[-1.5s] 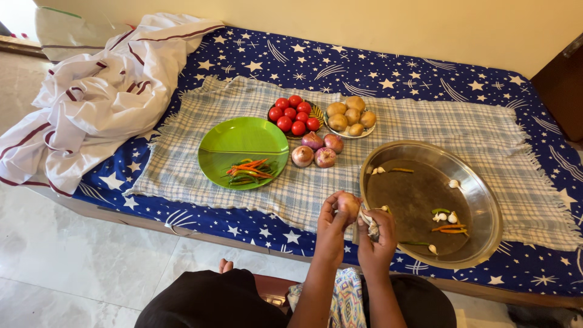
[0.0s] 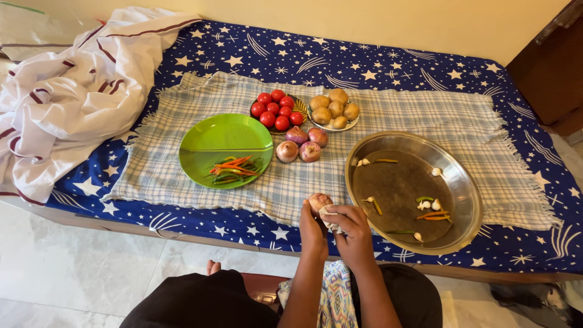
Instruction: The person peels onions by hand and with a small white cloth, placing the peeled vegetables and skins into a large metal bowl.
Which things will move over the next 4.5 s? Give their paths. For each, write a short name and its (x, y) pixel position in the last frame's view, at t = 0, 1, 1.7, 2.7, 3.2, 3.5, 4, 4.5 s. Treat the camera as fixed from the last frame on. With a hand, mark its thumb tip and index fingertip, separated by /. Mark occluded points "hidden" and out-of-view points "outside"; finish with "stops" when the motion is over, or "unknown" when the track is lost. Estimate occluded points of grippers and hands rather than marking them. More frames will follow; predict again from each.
pinkish onion: (319, 203) (319, 208) (328, 208) (340, 214) (332, 213) (324, 205) (331, 209) (326, 209)
small white cloth: (332, 219) (343, 219) (335, 225) (358, 212) (352, 215) (345, 216) (355, 214) (344, 217)
left hand: (303, 202)/(320, 197) (299, 200)/(320, 204) (319, 203)/(330, 198) (322, 200)/(341, 203) (305, 199)/(324, 202) (329, 202)/(319, 203) (320, 204)/(325, 198) (321, 200)/(325, 204)
right hand: (333, 228)/(324, 216) (340, 219)/(336, 205) (331, 226)/(326, 213) (357, 207)/(354, 200) (352, 208)/(346, 202) (340, 213)/(340, 204) (350, 208)/(350, 202) (339, 214)/(339, 206)

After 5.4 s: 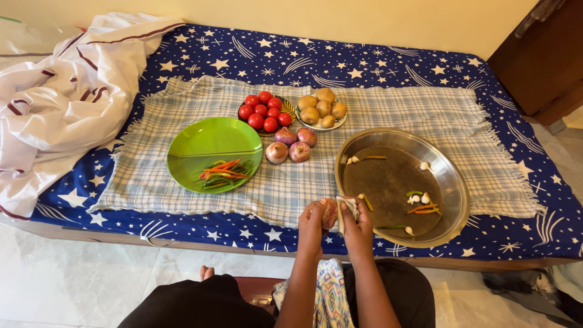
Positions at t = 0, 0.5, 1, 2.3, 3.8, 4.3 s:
pinkish onion: (328, 212) (328, 206) (324, 201) (347, 216) (335, 218) (330, 215)
small white cloth: (347, 210) (349, 210) (345, 212) (365, 205) (353, 209) (351, 210)
left hand: (320, 201)/(329, 207) (314, 199)/(329, 197) (328, 203)/(323, 194) (341, 214)/(351, 208) (330, 209)/(337, 213) (317, 201)/(332, 207)
right hand: (344, 204)/(342, 200) (344, 204)/(344, 199) (339, 207)/(339, 201) (361, 199)/(360, 195) (347, 204)/(345, 199) (348, 204)/(345, 199)

